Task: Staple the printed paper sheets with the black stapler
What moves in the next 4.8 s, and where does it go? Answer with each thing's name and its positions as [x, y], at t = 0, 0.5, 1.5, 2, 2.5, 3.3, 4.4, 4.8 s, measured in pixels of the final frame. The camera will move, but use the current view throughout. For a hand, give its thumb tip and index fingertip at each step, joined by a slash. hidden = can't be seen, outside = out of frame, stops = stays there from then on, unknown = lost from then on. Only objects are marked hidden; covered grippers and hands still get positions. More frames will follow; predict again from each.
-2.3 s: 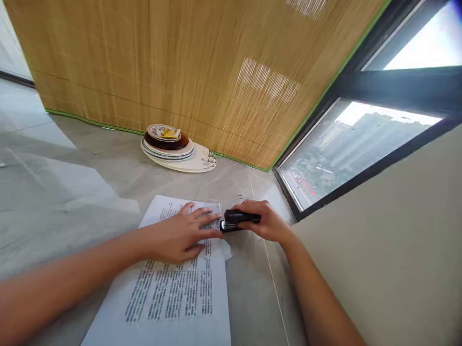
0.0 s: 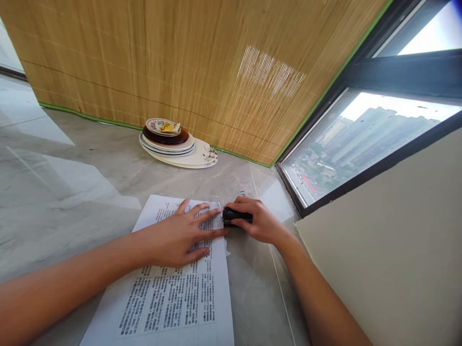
black stapler: [238, 217] [233, 218] [238, 220] [237, 221] [244, 203] [200, 216] [221, 250] [221, 250]
printed paper sheets: [175, 275] [175, 275] [175, 275] [175, 275] [175, 275] [175, 275] [214, 267] [147, 254]
left hand: [207, 250]/[229, 232] [208, 250]/[230, 232] [208, 249]/[230, 232] [208, 248]/[230, 233] [208, 247]/[225, 221] [173, 165]/[170, 178] [161, 163]/[155, 173] [130, 148]/[131, 161]
right hand: [233, 220]/[223, 211] [234, 222]/[222, 218] [232, 224]/[222, 218] [233, 224]/[223, 215] [245, 212]/[251, 209] [198, 232]/[210, 230] [216, 199]/[229, 187] [150, 183]/[156, 174]

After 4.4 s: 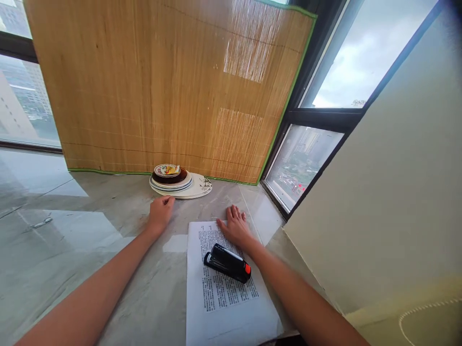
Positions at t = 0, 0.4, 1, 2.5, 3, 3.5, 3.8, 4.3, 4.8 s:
black stapler: [228, 263] [228, 263] [228, 263] [217, 216] [212, 223] [210, 224] [211, 220] [208, 221] [203, 241]
printed paper sheets: [225, 281] [167, 279] [211, 271] [221, 258] stops
left hand: [172, 199]/[168, 207] [150, 192]/[151, 201] [172, 198]/[174, 199] [205, 232]/[207, 222] [205, 234]/[205, 217] [203, 233]/[202, 213] [183, 192]/[200, 200] [195, 211]/[203, 210] [195, 205]/[195, 204]
right hand: [217, 219]/[226, 208] [166, 216]/[168, 208] [207, 230]/[197, 223] [225, 217]/[221, 205] [227, 211]/[219, 204] [221, 218]/[218, 212] [220, 224]/[214, 218] [219, 227]/[208, 225] [214, 242]/[210, 230]

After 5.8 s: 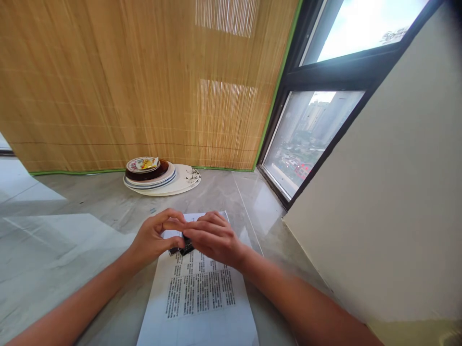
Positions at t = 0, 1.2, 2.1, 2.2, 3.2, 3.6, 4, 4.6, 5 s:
black stapler: [186, 244] [195, 239] [203, 221] [203, 222] [203, 224] [207, 218] [201, 232] [240, 210] [233, 225]
printed paper sheets: [198, 274] [198, 274] [198, 274] [198, 274] [198, 274] [198, 274] [198, 274] [192, 275] [184, 288]
left hand: [185, 233]/[180, 221] [152, 211]/[159, 210] [183, 219]/[181, 214] [185, 222]/[183, 217] [190, 229]/[188, 225] [185, 226]/[188, 223] [190, 229]/[191, 224] [196, 251]/[204, 232] [195, 259]/[218, 250]
right hand: [193, 234]/[185, 233] [195, 239]/[190, 228] [202, 224]/[199, 216] [202, 224]/[199, 216] [202, 226]/[198, 219] [206, 221]/[204, 211] [198, 233]/[193, 224] [234, 215]/[234, 207] [230, 238]/[223, 226]

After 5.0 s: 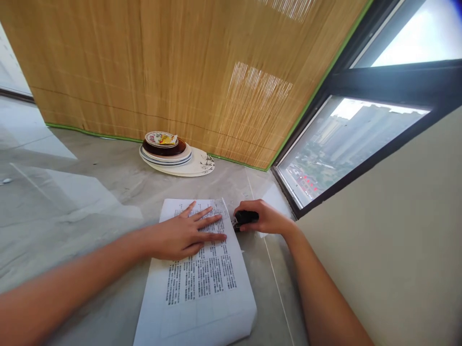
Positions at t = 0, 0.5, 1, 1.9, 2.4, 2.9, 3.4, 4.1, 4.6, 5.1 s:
black stapler: [245, 219] [244, 223] [232, 225] [224, 228] [221, 230] [233, 226] [234, 194] [216, 234] [227, 234] [227, 234]
printed paper sheets: [198, 261] [198, 261] [198, 261] [198, 261] [198, 261] [198, 261] [198, 261] [198, 261] [234, 265] [137, 263]
left hand: [202, 244]/[227, 241] [197, 251]/[229, 243] [198, 254]/[230, 243] [201, 254]/[224, 245] [202, 255]/[224, 248] [197, 251]/[229, 245] [195, 228]/[216, 230] [172, 189]/[179, 194] [167, 186]/[175, 188] unknown
right hand: [240, 231]/[234, 218] [237, 234]/[236, 220] [218, 216]/[224, 222] [214, 212]/[221, 226] [213, 215]/[218, 225] [231, 241]/[229, 227] [233, 198]/[242, 200] [216, 245]/[222, 243] [226, 202]/[230, 192] [147, 193]/[150, 179]

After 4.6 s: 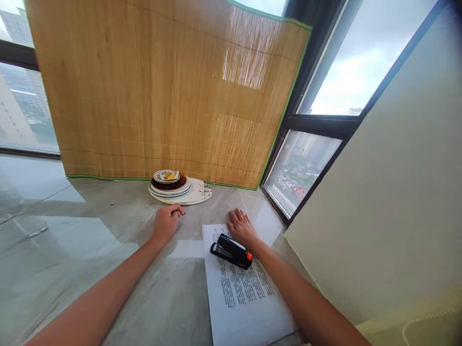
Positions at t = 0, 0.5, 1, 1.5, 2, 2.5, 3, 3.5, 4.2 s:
black stapler: [232, 252] [232, 252] [232, 252] [202, 253] [206, 241] [208, 243] [205, 242] [208, 223] [208, 253]
printed paper sheets: [241, 278] [158, 287] [212, 281] [221, 276] stops
right hand: [227, 222]/[229, 212] [160, 223]/[161, 210] [203, 233]/[195, 228] [210, 263]/[208, 248] [213, 245]/[205, 231] [229, 238]/[213, 232] [220, 240]/[209, 232] [222, 231]/[210, 227] [214, 248]/[208, 237]

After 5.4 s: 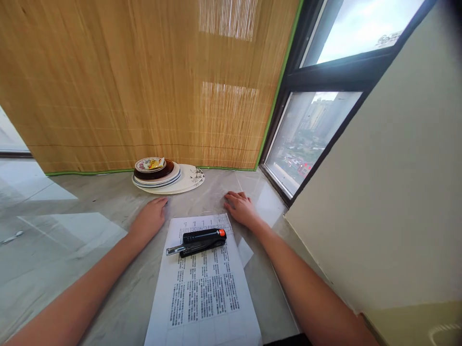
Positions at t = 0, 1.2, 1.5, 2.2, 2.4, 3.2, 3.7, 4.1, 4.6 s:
black stapler: [201, 241] [225, 198] [221, 204] [214, 214] [214, 214] [212, 220] [245, 207] [243, 224] [230, 230]
printed paper sheets: [202, 278] [202, 278] [202, 278] [202, 278] [202, 278] [202, 278] [194, 272] [192, 277] [192, 277]
left hand: [164, 208]/[171, 203] [182, 205]/[180, 202] [187, 211]/[188, 206] [197, 219]/[201, 214] [196, 220]/[200, 214] [197, 220]/[196, 215] [198, 237]/[201, 217] [205, 259]/[222, 243] [205, 262]/[225, 249]
right hand: [226, 204]/[223, 198] [226, 202]/[226, 191] [222, 207]/[219, 198] [216, 217]/[208, 208] [216, 218]/[208, 208] [210, 224]/[204, 214] [241, 213]/[239, 205] [239, 232]/[229, 226] [214, 233]/[217, 233]

